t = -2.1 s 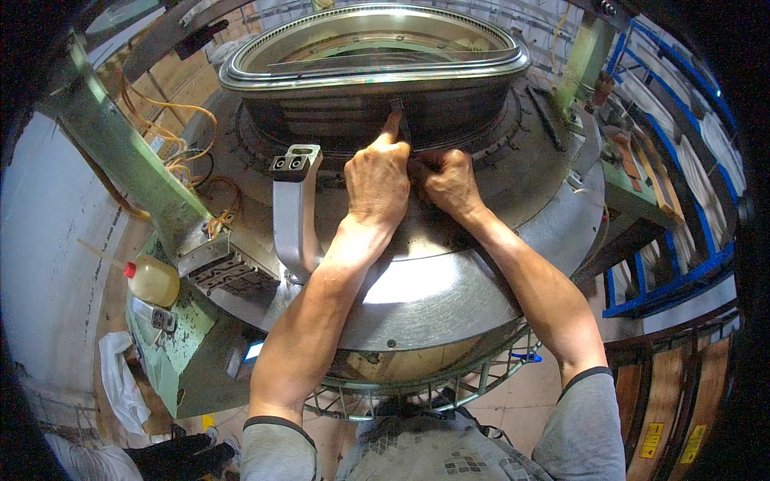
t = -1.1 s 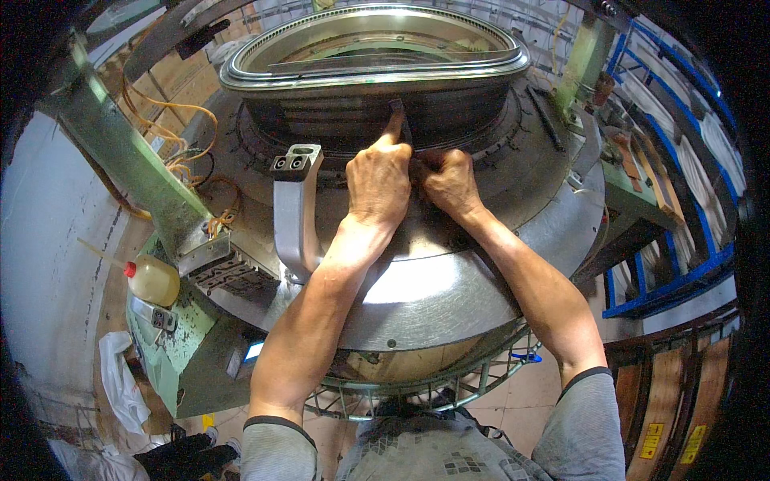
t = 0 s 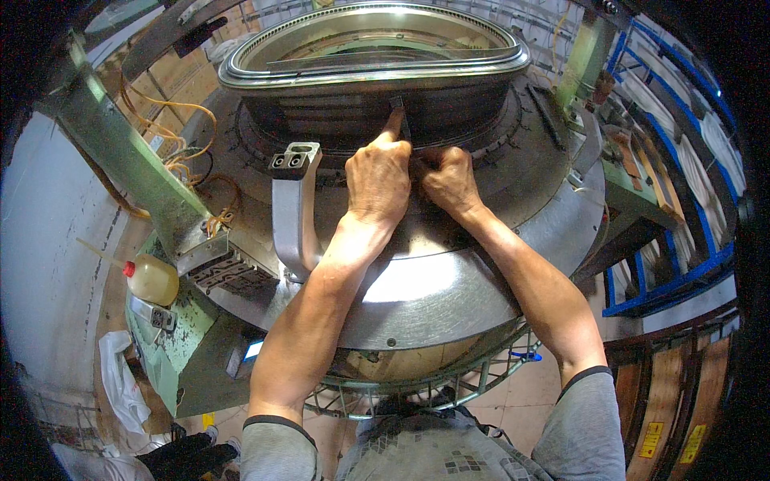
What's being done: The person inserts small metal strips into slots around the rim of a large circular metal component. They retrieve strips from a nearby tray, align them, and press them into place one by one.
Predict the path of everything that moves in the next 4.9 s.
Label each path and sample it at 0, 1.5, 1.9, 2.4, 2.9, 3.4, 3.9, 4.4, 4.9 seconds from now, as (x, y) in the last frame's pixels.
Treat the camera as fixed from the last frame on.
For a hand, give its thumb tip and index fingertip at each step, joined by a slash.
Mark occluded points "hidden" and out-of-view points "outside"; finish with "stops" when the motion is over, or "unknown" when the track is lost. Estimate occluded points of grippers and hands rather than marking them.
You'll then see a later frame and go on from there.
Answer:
bunch of thin metal strips: (399, 114) (397, 136) hidden hidden hidden (388, 123) (397, 134) (400, 133) (416, 114)
left hand: (398, 157)/(397, 159) (388, 162)/(390, 165) (386, 144)/(388, 150) (382, 151)/(384, 152) (382, 140)/(384, 133) (405, 133)/(398, 127) (412, 152)/(403, 141) (410, 149)/(404, 140) (404, 134)/(409, 134)
right hand: (412, 166)/(412, 164) (409, 188)/(416, 192) (397, 150)/(404, 150) (389, 125)/(419, 126) (389, 111)/(418, 116) (421, 157)/(417, 145) (411, 189)/(413, 190) (415, 185)/(418, 194) (421, 158)/(421, 164)

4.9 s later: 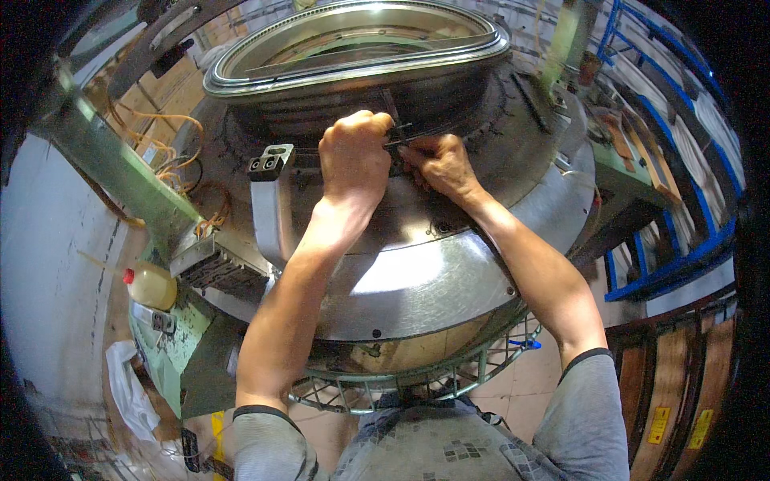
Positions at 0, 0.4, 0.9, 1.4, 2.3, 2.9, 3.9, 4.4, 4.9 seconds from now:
left hand: (381, 128)/(385, 128) (376, 146)/(380, 148) (380, 146)/(382, 148) (378, 146)/(381, 149) (382, 147)/(382, 153) (382, 147)/(382, 153) (385, 148)/(384, 153) (381, 149)/(382, 153) (373, 144)/(375, 149)

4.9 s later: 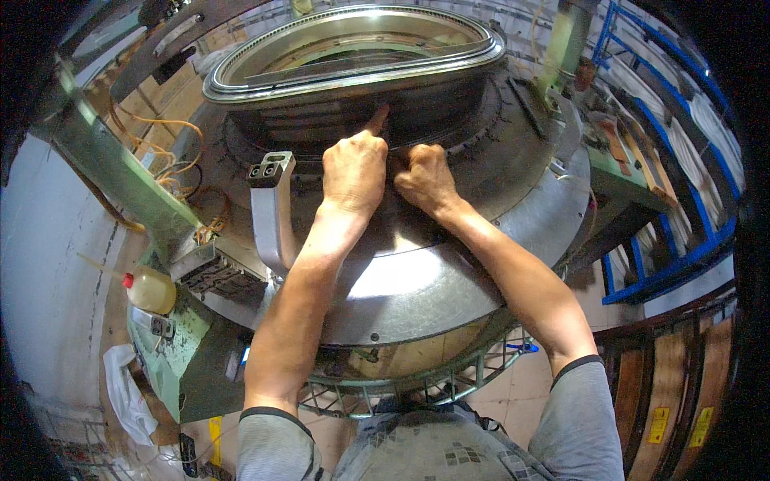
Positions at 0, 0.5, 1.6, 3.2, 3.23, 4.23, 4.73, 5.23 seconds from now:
left hand: (370, 151)/(372, 156) (364, 151)/(368, 153) (360, 156)/(367, 140) (392, 176)/(398, 151) (393, 178)/(397, 152) (395, 185)/(396, 165) stops
right hand: (400, 169)/(408, 170) (388, 144)/(392, 146) (385, 120)/(376, 116) (408, 158)/(407, 157) (408, 158)/(407, 158) (415, 161)/(408, 157) (416, 162)/(409, 158) (410, 158)/(409, 155)

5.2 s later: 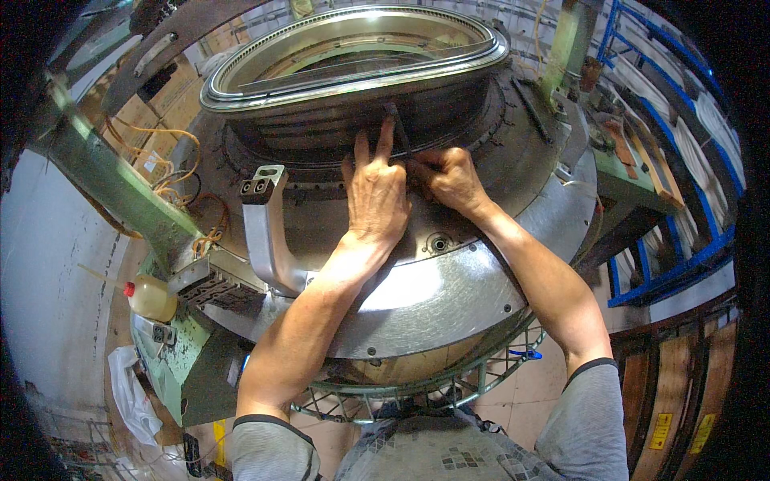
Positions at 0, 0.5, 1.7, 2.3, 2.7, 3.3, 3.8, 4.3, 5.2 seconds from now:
left hand: (397, 196)/(398, 175) (397, 192)/(399, 174) (395, 187)/(395, 177) (390, 189)/(394, 175) (390, 185)/(392, 175) (381, 184)/(378, 182) (372, 162)/(372, 148) (371, 168)/(382, 110) (374, 174)/(377, 165)
right hand: (411, 165)/(409, 161) (409, 164)/(410, 161) (412, 164)/(411, 161) (410, 163)/(412, 161) (414, 164)/(412, 161) (417, 189)/(423, 188) (391, 143)/(399, 145) (389, 133)/(416, 131) (392, 133)/(382, 127)

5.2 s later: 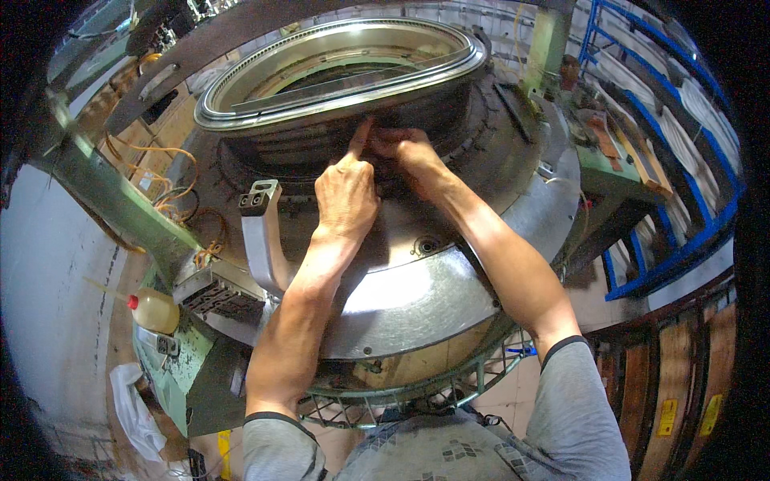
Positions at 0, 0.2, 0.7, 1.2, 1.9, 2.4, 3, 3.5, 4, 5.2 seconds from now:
blue air blow gun: (525, 350) (525, 350) (525, 350) (525, 350) (525, 350) (525, 350) (525, 350) (576, 352) (459, 189) (507, 368)
left hand: (363, 184)/(365, 175) (362, 184)/(360, 181) (356, 189)/(356, 183) (360, 191)/(359, 185) (363, 192)/(360, 186) (372, 194)/(374, 184) (353, 192)/(376, 169) (361, 187)/(366, 172) (364, 180)/(362, 177) (382, 193)/(369, 183)
right hand: (378, 144)/(368, 139) (400, 131)/(396, 130) (383, 152)/(403, 150) (389, 129)/(382, 122) (387, 139)/(384, 134) (452, 150)/(455, 146) (517, 363)/(534, 346) (584, 345)/(571, 341) (447, 192)/(475, 198) (522, 352)/(524, 346)

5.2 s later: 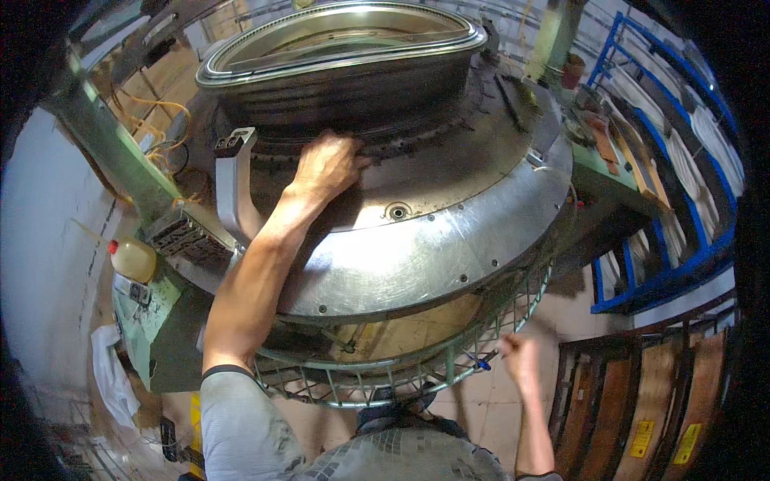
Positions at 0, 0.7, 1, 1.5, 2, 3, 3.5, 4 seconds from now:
left hand: (365, 162)/(354, 152) (371, 161)/(355, 158) (373, 163)/(355, 159) (374, 160)/(353, 158) (372, 161)/(354, 160) (354, 142)/(365, 141) (359, 140)/(373, 127) (359, 144)/(371, 128)
right hand: (496, 346)/(499, 339) (381, 91)/(384, 94) (379, 96)/(383, 97) (380, 95)/(379, 95) (377, 104)/(376, 104) (369, 102)/(377, 98) (382, 119)/(399, 118) (387, 115)/(390, 109)

